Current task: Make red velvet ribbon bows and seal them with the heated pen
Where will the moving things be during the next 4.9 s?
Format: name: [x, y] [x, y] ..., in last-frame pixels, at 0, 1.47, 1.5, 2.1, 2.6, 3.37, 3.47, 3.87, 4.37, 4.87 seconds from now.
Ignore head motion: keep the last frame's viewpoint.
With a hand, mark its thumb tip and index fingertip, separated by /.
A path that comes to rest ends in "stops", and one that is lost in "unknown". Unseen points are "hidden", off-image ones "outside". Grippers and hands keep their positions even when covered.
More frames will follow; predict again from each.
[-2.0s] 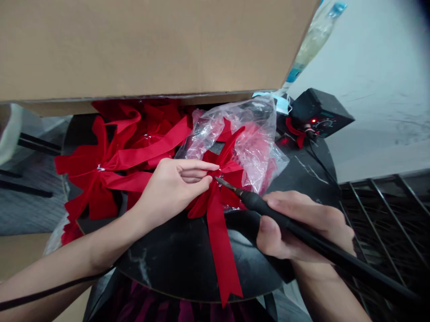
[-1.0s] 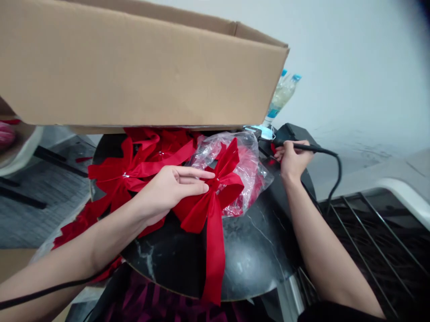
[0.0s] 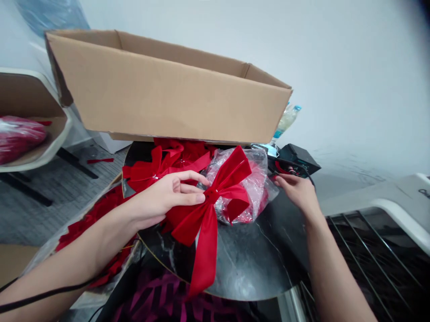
red velvet bow: [211, 194] [224, 208] [224, 208] [260, 210] [258, 208] [58, 202] [89, 220] hidden hidden hidden
red velvet bow: [155, 176] [155, 176] [155, 176] [155, 176] [155, 176] [155, 176] [155, 176] [155, 176] [154, 177] [155, 163]
left hand: [207, 198]/[208, 184] [226, 204]/[225, 204] [225, 203]/[225, 204] [206, 192]/[209, 192] [202, 179]/[204, 177] [46, 211]/[48, 208] [64, 219]/[70, 218] [89, 195]/[94, 195] [117, 183]/[110, 179] [97, 147]/[102, 138]
right hand: [275, 173]/[277, 172] [248, 219]/[233, 205] [246, 221]/[229, 207] [250, 218]/[262, 204] [252, 223]/[260, 201] [187, 164]/[190, 146] [186, 161]/[189, 145] [191, 158]/[194, 145] [163, 183]/[160, 170] [159, 158]/[154, 152]

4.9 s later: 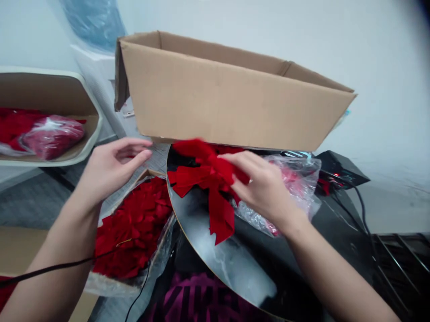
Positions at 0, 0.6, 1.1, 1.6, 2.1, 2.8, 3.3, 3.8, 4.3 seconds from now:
red velvet bow: [214, 173] [264, 232] [256, 229] stops
short red velvet strip: hidden hidden [280, 181] [317, 163] [304, 178] [306, 188] [306, 191] [308, 198] [331, 224]
left hand: [159, 155]/[158, 144] [267, 233]/[266, 234] [278, 201]/[270, 199] [280, 181]/[280, 179] [280, 200]/[295, 170] [303, 194]/[298, 178] [300, 192]/[302, 185] [307, 203]/[309, 191] [334, 227]/[332, 218]
right hand: [225, 170]/[216, 162] [265, 192]/[261, 187] [283, 188]/[285, 186] [323, 169]/[317, 170] [327, 190]/[328, 183] [315, 194]/[318, 190] [312, 195]/[310, 180] [312, 203]/[306, 201] [330, 226]/[323, 226]

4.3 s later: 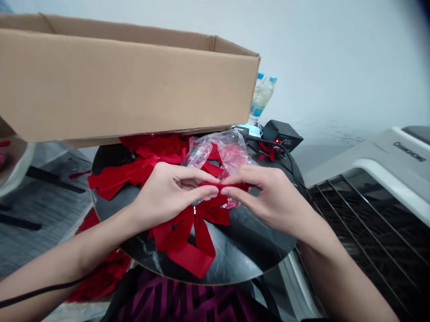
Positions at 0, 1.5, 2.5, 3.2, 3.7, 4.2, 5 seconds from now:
red velvet bow: [194, 212] [227, 193] [231, 174] [230, 172] [229, 171] [229, 170] [232, 175]
short red velvet strip: [222, 188] [256, 204] [233, 173] [233, 171] [233, 171] [232, 170] [235, 174]
left hand: [219, 190]/[222, 182] [234, 207]/[227, 188] [233, 172]/[228, 177] [228, 166]/[224, 171] [227, 165]/[224, 165] [227, 164]/[223, 164] [228, 181]/[227, 170]
right hand: [223, 190]/[220, 191] [258, 211]/[253, 209] [236, 177]/[235, 184] [236, 176]/[235, 176] [236, 174]/[235, 176] [234, 174]/[234, 178] [237, 179]/[240, 178]

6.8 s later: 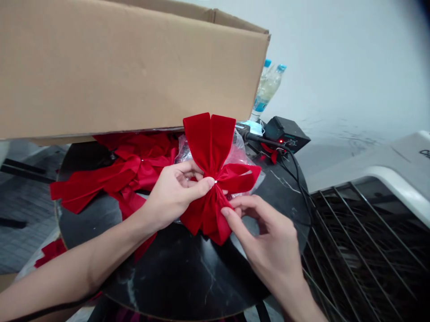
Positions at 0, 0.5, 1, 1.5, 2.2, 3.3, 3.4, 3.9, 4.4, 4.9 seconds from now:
red velvet bow: [214, 182] [220, 192] [223, 199] [224, 208] [218, 207] [223, 196] [223, 196] [223, 196] [218, 188] [217, 185]
left hand: [216, 184]/[210, 180] [227, 192]/[217, 193] [225, 194]/[224, 201] [226, 205]/[220, 188] [221, 211]/[219, 186] [221, 206]/[220, 190] [221, 205]/[220, 192] [226, 203]/[220, 189] [221, 188]/[213, 177] [218, 185]/[209, 168]
right hand: [225, 210]/[225, 208] [251, 191]/[250, 173] [246, 221]/[233, 210] [244, 221]/[227, 216] [226, 209]/[220, 205] [233, 209]/[232, 201] [234, 205]/[232, 200] [231, 201]/[231, 201] [219, 205]/[217, 198] [219, 211]/[215, 218]

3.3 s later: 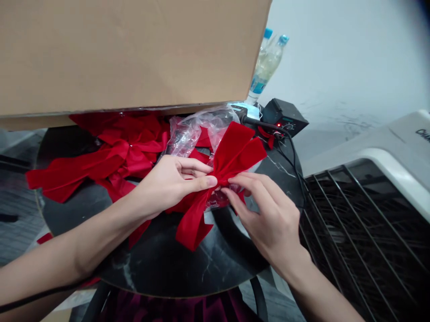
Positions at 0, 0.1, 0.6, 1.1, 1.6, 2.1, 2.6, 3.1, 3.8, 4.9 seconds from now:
black heated pen: [258, 123] [258, 123] [258, 123] [258, 123] [258, 123] [258, 123] [258, 123] [258, 123] [258, 123] [296, 126]
red velvet bow: [219, 180] [219, 180] [219, 179] [213, 171] [212, 167] [212, 169] [211, 168] [206, 162] [209, 167] [210, 169]
left hand: [217, 190]/[216, 174] [217, 189]/[215, 175] [222, 186]/[215, 173] [216, 170]/[208, 160] [213, 166]/[203, 150] [213, 173]/[199, 155] [212, 169]/[198, 153] [208, 160]/[190, 145] [210, 163]/[193, 156] [209, 170]/[212, 168]
right hand: [229, 192]/[228, 184] [231, 188]/[228, 184] [227, 184]/[227, 185] [215, 188]/[213, 181] [214, 194]/[211, 202] [284, 201]/[285, 186] [211, 186]/[208, 184] [240, 190]/[240, 180] [258, 204]/[253, 196] [285, 123]/[289, 125]

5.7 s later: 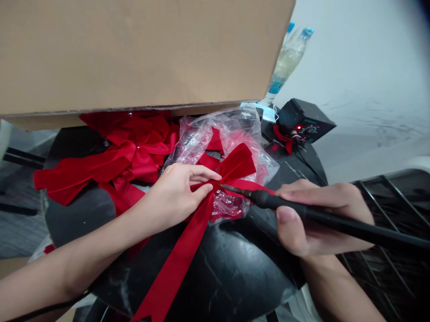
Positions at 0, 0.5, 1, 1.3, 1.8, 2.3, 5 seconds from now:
red velvet bow: [137, 147] [137, 147] [137, 147] [137, 147] [137, 147] [137, 147] [111, 121]
left hand: [218, 186]/[224, 181] [218, 186]/[223, 181] [214, 185]/[221, 181] [213, 185]/[222, 180] [213, 185]/[221, 180] [213, 183]/[221, 177] outside
right hand: [273, 202]/[285, 203] [258, 201]/[268, 198] unknown

